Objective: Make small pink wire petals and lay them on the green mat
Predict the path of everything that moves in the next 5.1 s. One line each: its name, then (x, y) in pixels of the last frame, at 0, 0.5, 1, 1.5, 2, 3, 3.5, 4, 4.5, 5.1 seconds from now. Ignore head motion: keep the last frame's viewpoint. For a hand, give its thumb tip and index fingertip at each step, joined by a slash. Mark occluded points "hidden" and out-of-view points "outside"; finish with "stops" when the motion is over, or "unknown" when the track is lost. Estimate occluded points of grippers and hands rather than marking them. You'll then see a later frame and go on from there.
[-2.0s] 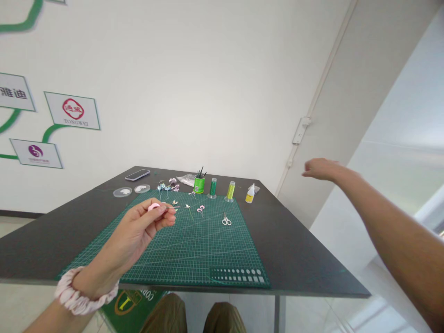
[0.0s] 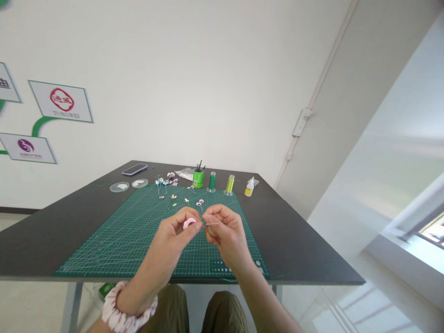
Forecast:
pink petal piece with thin wire stem: (191, 222) (191, 218) (192, 213) (192, 219) (186, 213) (188, 220) (184, 212) (189, 214) (190, 220) (185, 215)
left hand: (203, 220)/(196, 233) (198, 215)/(197, 225) (195, 209)/(198, 218) (198, 217)/(202, 225) (190, 209)/(193, 218) (192, 216)/(196, 224) (189, 208)/(192, 217) (192, 209)/(195, 217) (193, 215)/(198, 224) (190, 211)/(192, 223)
right hand: (205, 214)/(207, 220) (202, 217)/(206, 226) (211, 221)/(211, 233) (208, 198)/(214, 208) (198, 219)/(206, 225) (207, 201)/(214, 209) (197, 220)/(206, 227) (209, 224)/(209, 237) (213, 203)/(218, 216) (194, 226)/(204, 231)

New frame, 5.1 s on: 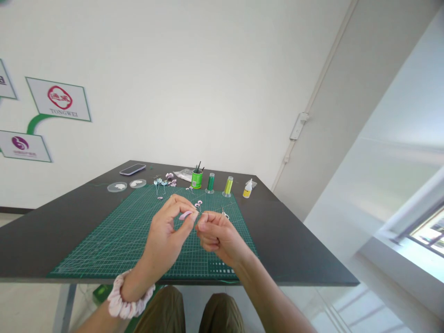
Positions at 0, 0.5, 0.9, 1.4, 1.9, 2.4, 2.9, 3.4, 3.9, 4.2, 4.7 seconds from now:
pink petal piece with thin wire stem: (187, 215) (190, 214) (192, 219) (188, 218) (191, 216) (194, 222) (191, 219) (193, 214) (197, 218) (195, 219) (193, 215)
left hand: (192, 211)/(194, 222) (192, 211)/(195, 220) (195, 214)/(198, 222) (195, 215)/(198, 224) (193, 212)/(196, 220) (198, 217)/(201, 226) (197, 216)/(200, 225) (196, 210)/(200, 217) (199, 213)/(204, 220) (197, 216)/(203, 223) (195, 212)/(199, 219)
right hand: (197, 225)/(206, 231) (206, 225)/(205, 238) (214, 207)/(215, 219) (200, 219)/(209, 223) (200, 226)/(205, 238) (215, 207)/(219, 220) (202, 225)/(209, 227) (199, 226)/(205, 234) (220, 208)/(223, 220) (207, 208)/(215, 214) (196, 230)/(203, 238)

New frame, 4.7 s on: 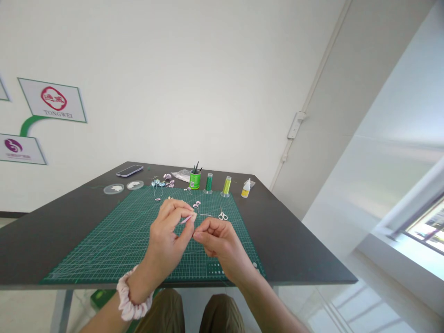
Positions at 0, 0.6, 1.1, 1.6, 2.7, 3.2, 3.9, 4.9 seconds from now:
left hand: (189, 215)/(194, 221) (195, 218)/(200, 225) (191, 215)/(195, 224) (192, 217)/(198, 222) (191, 215)/(193, 225) (194, 219)/(199, 228) (194, 224)/(199, 241) (198, 221)/(198, 228)
right hand: (190, 234)/(198, 242) (213, 205)/(213, 214) (196, 231)/(202, 237) (215, 216)/(213, 227) (197, 232)/(203, 241) (208, 226)/(205, 242) (202, 227)/(208, 230) (217, 229)/(212, 209)

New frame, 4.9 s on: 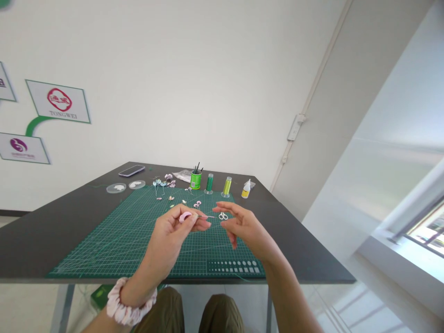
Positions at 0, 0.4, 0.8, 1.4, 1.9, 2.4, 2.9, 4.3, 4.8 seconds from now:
pink petal piece with thin wire stem: (187, 216) (186, 212) (187, 213) (193, 220) (190, 222) (187, 218) (191, 223) (190, 238) (188, 249)
left hand: (201, 213)/(200, 221) (199, 211)/(199, 216) (195, 211)/(198, 216) (194, 217)/(200, 221) (193, 219)/(198, 229) (190, 215)/(194, 223) (193, 220)/(199, 226) (193, 234)/(199, 244) (197, 248)/(198, 266)
right hand: (218, 223)/(213, 205) (198, 226)/(194, 225) (200, 227)/(193, 225) (212, 212)/(210, 224) (204, 210)/(208, 217) (198, 225)/(201, 234) (213, 218)/(209, 229) (215, 233)/(211, 245) (201, 240)/(207, 245)

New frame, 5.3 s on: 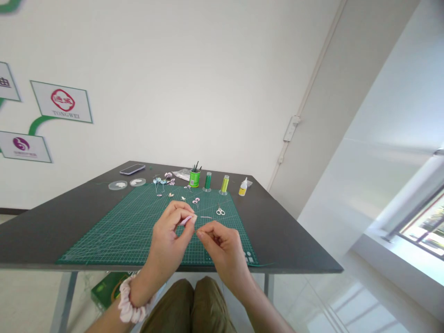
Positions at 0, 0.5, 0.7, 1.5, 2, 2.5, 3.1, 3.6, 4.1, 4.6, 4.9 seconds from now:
pink petal piece with thin wire stem: (187, 219) (197, 220) (198, 211) (201, 191) (193, 192) stops
left hand: (191, 215)/(195, 225) (201, 217)/(204, 225) (205, 211)/(203, 222) (205, 190)/(204, 196) (196, 191)/(196, 197) stops
right hand: (197, 233)/(198, 244) (212, 210)/(213, 219) (207, 208)/(210, 213) (205, 196)/(207, 201) (197, 196)/(199, 202) (197, 200)/(198, 204) (196, 199)/(197, 204) (198, 201)/(194, 205) (200, 200)/(198, 207) (202, 192)/(202, 195) (198, 191)/(200, 195)

